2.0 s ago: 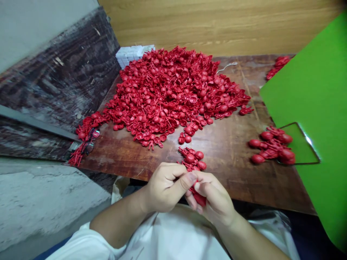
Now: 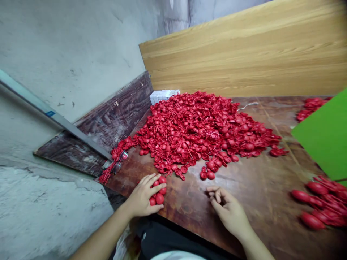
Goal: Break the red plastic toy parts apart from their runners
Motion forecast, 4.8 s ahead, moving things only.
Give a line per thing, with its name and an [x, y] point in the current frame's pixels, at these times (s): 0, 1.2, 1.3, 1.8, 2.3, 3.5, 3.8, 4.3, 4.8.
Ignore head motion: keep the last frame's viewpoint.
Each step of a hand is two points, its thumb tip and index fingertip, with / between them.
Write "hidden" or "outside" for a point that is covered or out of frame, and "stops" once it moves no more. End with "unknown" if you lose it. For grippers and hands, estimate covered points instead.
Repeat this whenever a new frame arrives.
bunch of red toy figures: [159, 191] [153, 180] stops
red plastic toy figure: hidden [180, 172] [180, 172] [180, 172] [180, 172] [197, 178] [212, 186] [213, 190] [214, 189]
left hand: [160, 207]/[166, 186] [168, 171]/[167, 158] [168, 171]/[169, 158] [172, 157]/[177, 149] [179, 154]/[181, 142] [197, 181]/[194, 185] [215, 193]/[213, 190] stops
right hand: [211, 197]/[220, 204] [233, 183]/[245, 199] [232, 183]/[244, 196] [231, 183]/[244, 199] [234, 184]/[244, 198] [234, 183]/[244, 193] [230, 187]/[243, 200] [227, 190]/[236, 197] [227, 187]/[234, 194]

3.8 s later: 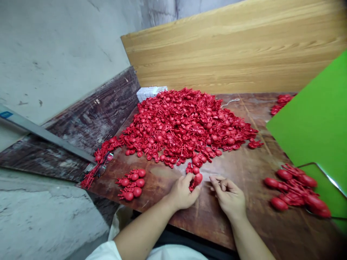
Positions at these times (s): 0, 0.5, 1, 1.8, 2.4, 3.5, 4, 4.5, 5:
left hand: [199, 187]/[196, 185] [199, 188]/[196, 184] [200, 188]/[196, 182] [201, 191]/[197, 182] [201, 185]/[198, 181] [198, 183]/[196, 183] [200, 186]/[193, 178] [199, 186]/[200, 178] [201, 190]/[199, 179]
right hand: [212, 180]/[223, 191] [209, 183]/[217, 190] [209, 181]/[215, 186] [209, 181]/[214, 185] [211, 182]/[217, 187] [204, 187]/[210, 192] [205, 185]/[212, 190] [206, 186]/[212, 189] [202, 187]/[207, 190]

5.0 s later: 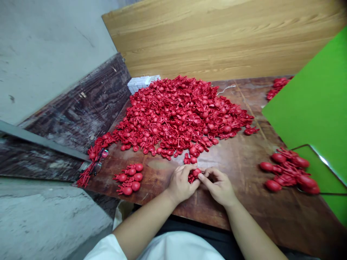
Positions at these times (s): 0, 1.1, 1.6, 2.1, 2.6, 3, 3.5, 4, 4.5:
red plastic toy figure: [195, 175] [194, 176] [201, 187] [202, 186] [198, 176] [195, 174] [198, 176] [192, 179] [196, 188]
left hand: [199, 179]/[198, 169] [202, 180]/[200, 172] [209, 196]/[208, 183] [205, 195]/[208, 188] [201, 181]/[201, 166] [201, 182]/[185, 163] [200, 180]/[194, 175] [199, 182]/[197, 189] [205, 190]/[197, 195]
right hand: [200, 176]/[205, 179] [209, 177]/[210, 160] [195, 200]/[192, 171] [195, 189]/[193, 179] [198, 176]/[198, 162] [202, 178]/[202, 172] [201, 182]/[204, 179] [197, 188]/[199, 181] [200, 211]/[189, 171]

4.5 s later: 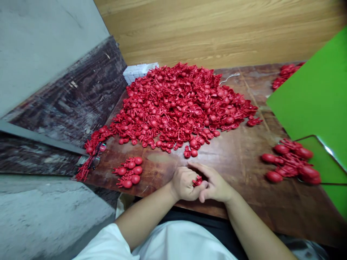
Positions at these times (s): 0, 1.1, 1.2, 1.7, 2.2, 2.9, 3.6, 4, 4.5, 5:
red plastic toy figure: [197, 181] [199, 170] [199, 170] [180, 184] stops
left hand: [205, 183]/[197, 187] [201, 178]/[198, 176] [200, 176]/[197, 173] [178, 141]/[177, 133] [177, 138]/[177, 137] [199, 173]/[203, 168] [198, 170]/[201, 170] [193, 166]/[194, 169] [204, 180]/[205, 173] [204, 181]/[201, 185]
right hand: [201, 203]/[190, 164] [201, 175]/[199, 162] [201, 174]/[201, 163] [187, 183]/[188, 178] [192, 171]/[191, 171] [205, 171]/[200, 154] [203, 177]/[201, 172] [199, 172]/[201, 170] [202, 170]/[200, 167] [203, 171]/[202, 175]

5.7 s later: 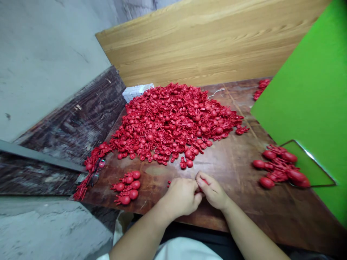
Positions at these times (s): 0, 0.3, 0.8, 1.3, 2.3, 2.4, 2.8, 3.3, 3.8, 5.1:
red plastic toy half: [204, 181] [204, 179] [204, 176] [202, 175] [220, 168] [217, 168] [210, 170] [209, 170] [208, 169] [193, 180]
red plastic toy half: hidden hidden hidden hidden hidden hidden [191, 181] [191, 177] [183, 168] [186, 166]
left hand: [200, 194]/[197, 194] [203, 202]/[198, 204] [170, 180]/[176, 176] [83, 177]/[76, 169] [145, 155]/[147, 156] [147, 154]/[149, 156] [187, 186]/[187, 180] [189, 186]/[185, 174] [184, 174]/[181, 165] [192, 187]/[189, 175]
right hand: [197, 178]/[199, 187] [198, 175]/[201, 184] [197, 173]/[199, 173] [194, 175]/[196, 172] [224, 160]/[213, 163] [222, 160]/[212, 164] [202, 168]/[203, 163] [201, 170]/[206, 164] [203, 170]/[204, 161] [193, 184]/[192, 175]

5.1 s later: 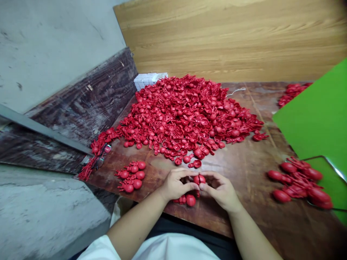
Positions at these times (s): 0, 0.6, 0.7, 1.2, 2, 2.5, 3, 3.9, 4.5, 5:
red plastic toy half: [202, 181] [202, 181] [202, 182] [203, 182] [202, 181] [201, 183] [199, 183] [196, 183] [196, 183] [196, 176]
left hand: [200, 187]/[198, 175] [200, 189]/[198, 175] [199, 188]/[198, 175] [197, 186]/[198, 174] [197, 184]/[198, 174] [199, 187]/[198, 175] [202, 198]/[199, 175] [202, 192]/[202, 179] [202, 191]/[202, 180] [199, 184]/[196, 171]
right hand: [201, 185]/[200, 175] [201, 185]/[201, 175] [201, 185]/[201, 175] [202, 185]/[201, 175] [201, 184]/[201, 175] [199, 185]/[198, 174] [202, 185]/[200, 164] [192, 196]/[195, 167] [192, 194]/[192, 169] [197, 182]/[196, 173]

